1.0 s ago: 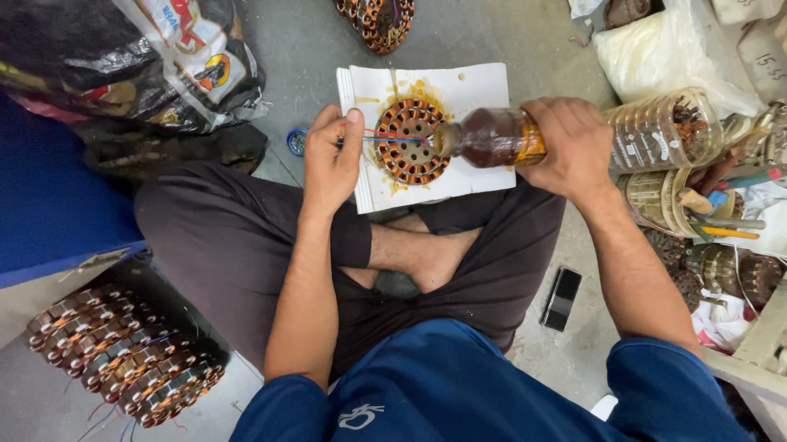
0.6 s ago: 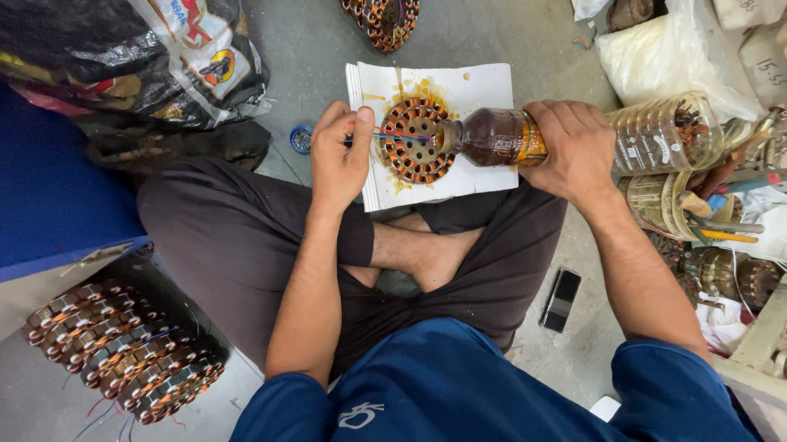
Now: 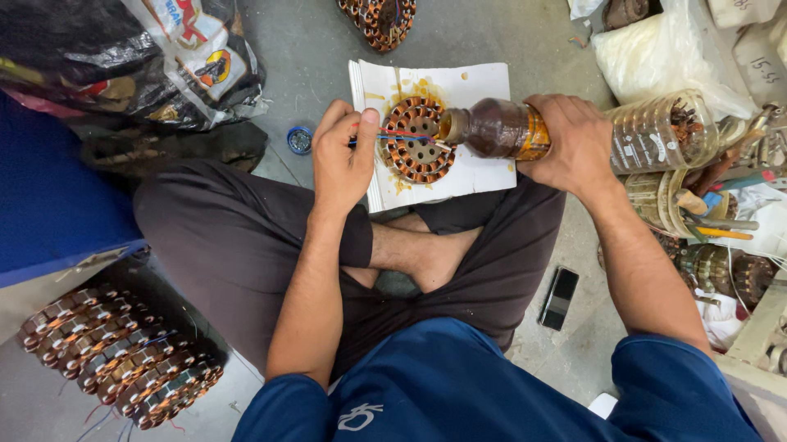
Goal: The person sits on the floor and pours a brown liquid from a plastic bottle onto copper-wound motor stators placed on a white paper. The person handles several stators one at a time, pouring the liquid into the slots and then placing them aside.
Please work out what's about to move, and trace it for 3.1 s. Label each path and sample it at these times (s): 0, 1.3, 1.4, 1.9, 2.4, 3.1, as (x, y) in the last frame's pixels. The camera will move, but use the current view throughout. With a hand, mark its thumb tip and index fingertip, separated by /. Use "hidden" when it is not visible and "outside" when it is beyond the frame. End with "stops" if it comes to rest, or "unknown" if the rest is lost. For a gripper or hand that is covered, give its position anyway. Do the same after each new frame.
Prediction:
plastic bottle of brown liquid: (510, 130) (508, 146) (522, 136) (515, 126) (511, 112) (491, 104)
right hand: (521, 155)/(528, 105) (531, 166)/(534, 114) (535, 161)/(542, 110) (534, 145)/(540, 97) (527, 135)/(533, 85) (513, 129)/(516, 73)

